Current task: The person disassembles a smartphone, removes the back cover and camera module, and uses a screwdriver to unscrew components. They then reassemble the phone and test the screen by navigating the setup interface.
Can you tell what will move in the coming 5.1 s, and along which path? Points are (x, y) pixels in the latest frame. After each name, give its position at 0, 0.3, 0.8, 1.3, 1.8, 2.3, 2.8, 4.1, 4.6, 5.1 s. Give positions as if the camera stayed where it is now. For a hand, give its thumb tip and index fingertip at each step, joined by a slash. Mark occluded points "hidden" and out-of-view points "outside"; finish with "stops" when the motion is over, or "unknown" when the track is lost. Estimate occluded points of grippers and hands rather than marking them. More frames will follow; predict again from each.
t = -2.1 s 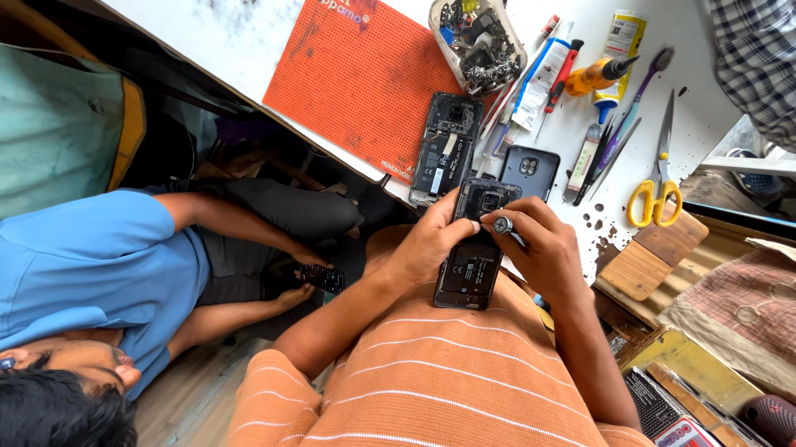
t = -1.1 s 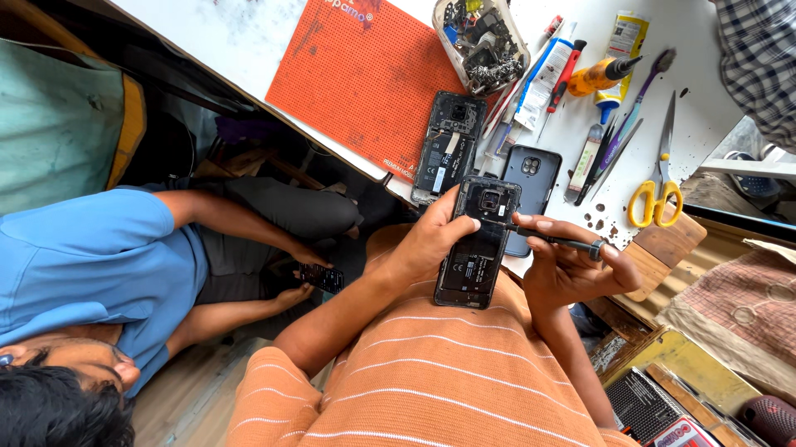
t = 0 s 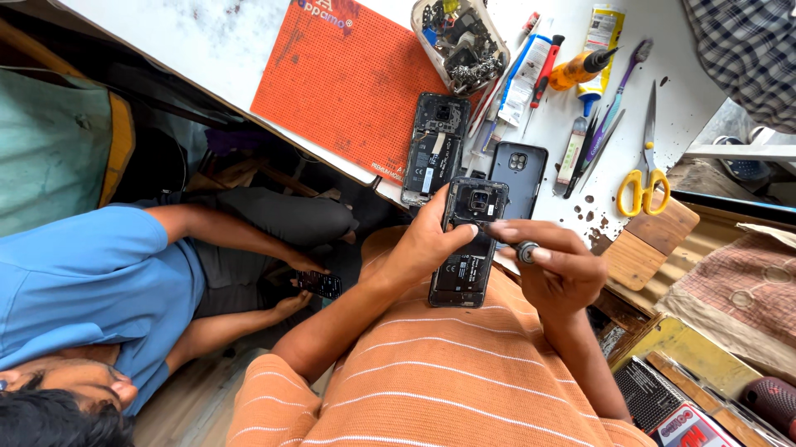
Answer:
opened black smartphone with small white sticker by the camera: (466, 243) (466, 244) (467, 245) (452, 240) (446, 238) (446, 239) (452, 239) stops
black precision screwdriver: (512, 245) (510, 238) (514, 233) (579, 195) (520, 217) (530, 231) (512, 239) (540, 240) stops
left hand: (475, 228)/(481, 196) (473, 230)/(478, 194) (473, 231)/(477, 195) (471, 216)/(468, 193) (461, 217)/(461, 196) (463, 216)/(459, 190) (472, 215)/(462, 191) stops
right hand: (502, 252)/(533, 245) (506, 258)/(549, 243) (495, 241)/(543, 239) (570, 199)/(594, 183) (507, 212)/(511, 204) (519, 228)/(522, 221) (493, 231)/(496, 221) (534, 234)/(583, 254) stops

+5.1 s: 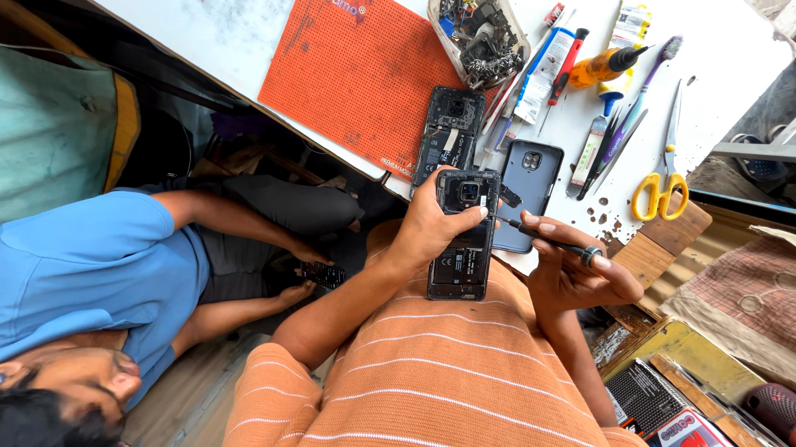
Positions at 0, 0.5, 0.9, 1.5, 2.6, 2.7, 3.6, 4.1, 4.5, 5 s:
opened black smartphone with small white sticker by the camera: (464, 235) (464, 237) (465, 238) (463, 240) (464, 239) (465, 239) (480, 240) (484, 239) stops
black precision screwdriver: (550, 240) (536, 242) (542, 239) (530, 238) (526, 169) (523, 167) (496, 216) (495, 217) (566, 203) (553, 209)
left hand: (482, 209)/(474, 186) (484, 211)/(475, 188) (487, 214)/(477, 189) (484, 215)/(476, 191) (427, 170)/(481, 169) (426, 170)/(483, 171) (447, 168)/(508, 165) (455, 167)/(515, 169) stops
right hand: (541, 236)/(591, 258) (523, 256)/(573, 255) (534, 248)/(579, 247) (528, 246)/(559, 241) (520, 170)/(517, 157) (520, 171)/(518, 157) (501, 216)/(489, 203) (502, 214)/(485, 202) (573, 203)/(629, 171) (558, 206)/(607, 212)

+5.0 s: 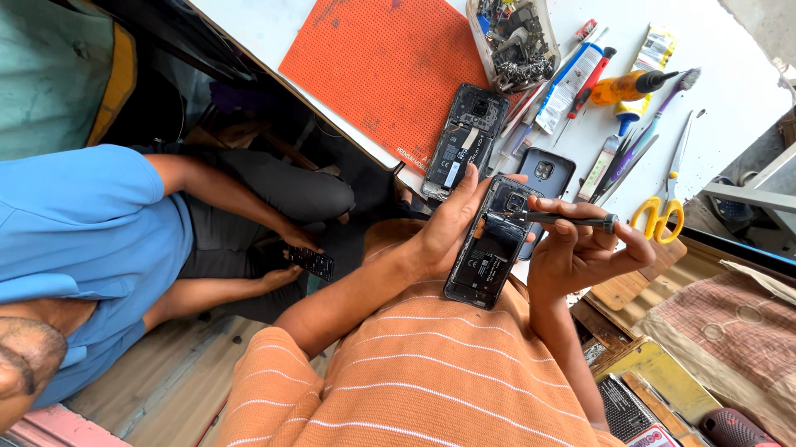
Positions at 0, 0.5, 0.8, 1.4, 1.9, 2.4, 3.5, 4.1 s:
opened black smartphone with small white sticker by the camera: (493, 242) (492, 243) (493, 242) (491, 242) (493, 244) (492, 242) (453, 233) (477, 245)
black precision screwdriver: (560, 220) (557, 220) (554, 223) (539, 242) (543, 243) (546, 252) (536, 223) (545, 211)
left hand: (467, 166)/(526, 179) (467, 164)/(526, 176) (467, 164)/(526, 177) (473, 171)/(523, 177) (477, 174)/(529, 177) (473, 178)/(522, 176) (450, 183)/(465, 160) (486, 212)/(509, 174)
right hand: (566, 217)/(613, 229) (563, 211)/(606, 227) (556, 214)/(600, 231) (530, 251)/(587, 256) (542, 256)/(596, 257) (537, 257)/(589, 270) (527, 224)/(530, 211) (535, 208)/(542, 199)

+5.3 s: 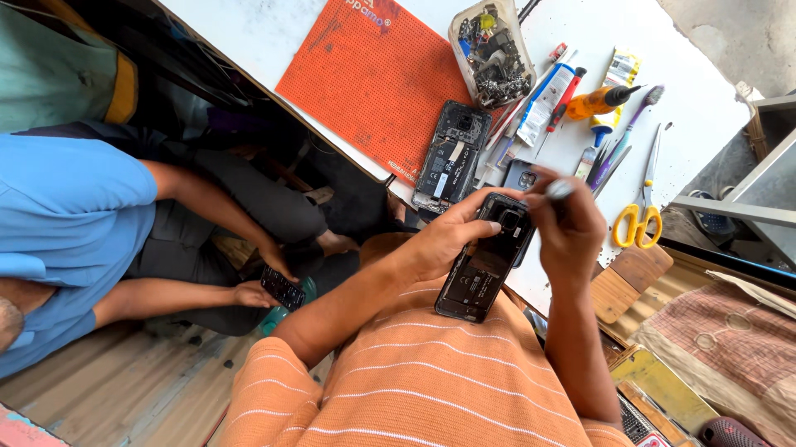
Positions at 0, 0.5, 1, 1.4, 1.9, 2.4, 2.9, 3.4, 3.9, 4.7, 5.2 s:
opened black smartphone with small white sticker by the camera: (485, 257) (485, 259) (486, 259) (485, 259) (484, 259) (482, 260) (440, 241) (380, 217) (374, 217) (376, 229) (376, 227)
black precision screwdriver: (547, 199) (577, 225) (572, 222) (549, 227) (560, 231) (559, 225) stops
left hand: (499, 229)/(520, 197) (497, 229)/(522, 197) (499, 229)/(520, 198) (498, 231)/(521, 198) (499, 231)/(521, 198) (496, 233)/(519, 202) (421, 179)/(452, 165) (345, 160)/(389, 149) (343, 160)/(385, 151) (350, 171)/(391, 164) (349, 167)/(389, 160)
right hand: (533, 196)/(543, 179) (560, 212)/(626, 236) (552, 212)/(616, 235) (550, 238)/(601, 241) (549, 231)/(601, 240) (545, 220)/(598, 233) (578, 212)/(585, 206) (535, 231)/(542, 222) (517, 250)/(532, 241) (465, 251)/(464, 237) (494, 246)/(527, 228)

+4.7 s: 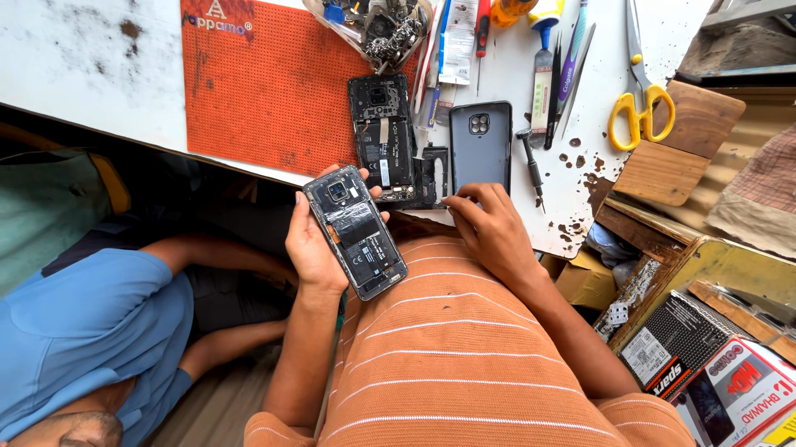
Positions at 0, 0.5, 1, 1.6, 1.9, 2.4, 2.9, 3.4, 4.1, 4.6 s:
opened black smartphone with small white sticker by the camera: (354, 232) (345, 236) (321, 242) (262, 141) (268, 130) (273, 128) (272, 102) stops
opened black smartphone with beige flex cable and battery label: (382, 139) (382, 139) (382, 139) (382, 139) (382, 139) (382, 139) (382, 139) (394, 136) (393, 151) (308, 152)
small black speaker cover strip: hidden hidden hidden hidden hidden hidden (460, 179) (465, 180) (469, 169) (480, 163)
left hand: (298, 191)/(338, 163) (295, 189)/(334, 161) (281, 194)/(315, 156) (264, 38)/(277, 43) (272, 37)/(242, 24) (310, 75)/(264, 51) (412, 161)/(351, 123) (424, 168)/(359, 122) (396, 161)/(376, 138) (305, 169)/(310, 146)
right hand: (455, 215)/(448, 202) (489, 194)/(516, 163) (505, 185)/(519, 167) (487, 191)/(494, 175) (449, 194)/(456, 174) (436, 182)/(451, 146) (467, 194)/(481, 156) (474, 196)/(472, 171) (477, 188)/(476, 161) (487, 181)/(485, 154)

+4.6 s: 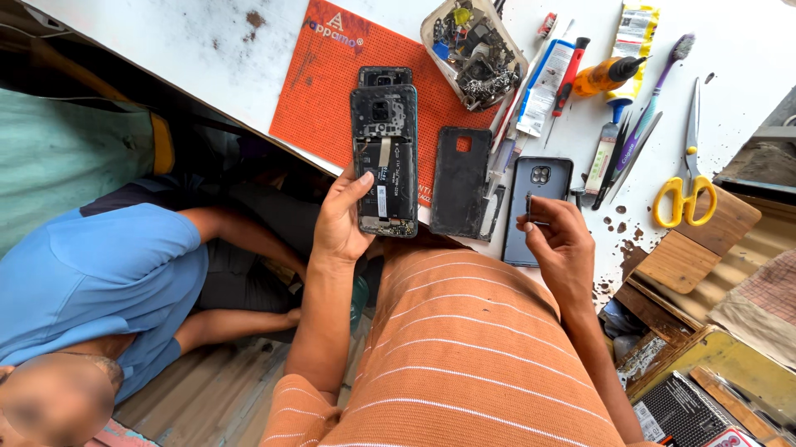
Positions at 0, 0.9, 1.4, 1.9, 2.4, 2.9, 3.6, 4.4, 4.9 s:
opened black smartphone with beige flex cable and battery label: (386, 161) (491, 176) (485, 177) (408, 186) (390, 186) (397, 189) (394, 186) (336, 185) (339, 182)
small black speaker cover strip: (529, 209) (487, 242) (483, 242) (423, 249) (411, 248) (415, 249) (415, 245) (376, 233) (379, 232)
left hand: (369, 176)/(378, 157) (456, 222)/(481, 164) (468, 250)/(478, 170) (406, 257)/(401, 172) (392, 261)/(383, 173) (396, 258)/(386, 174) (392, 256)/(385, 171) (359, 248)/(337, 163) (360, 246)/(341, 164)
right hand: (527, 227)/(530, 202) (511, 267)/(501, 247) (499, 268)/(485, 245) (545, 248)/(548, 233) (543, 238)/(557, 225) (506, 251)/(556, 224) (509, 249)/(555, 218) (463, 236)/(477, 198) (465, 236)/(469, 229)

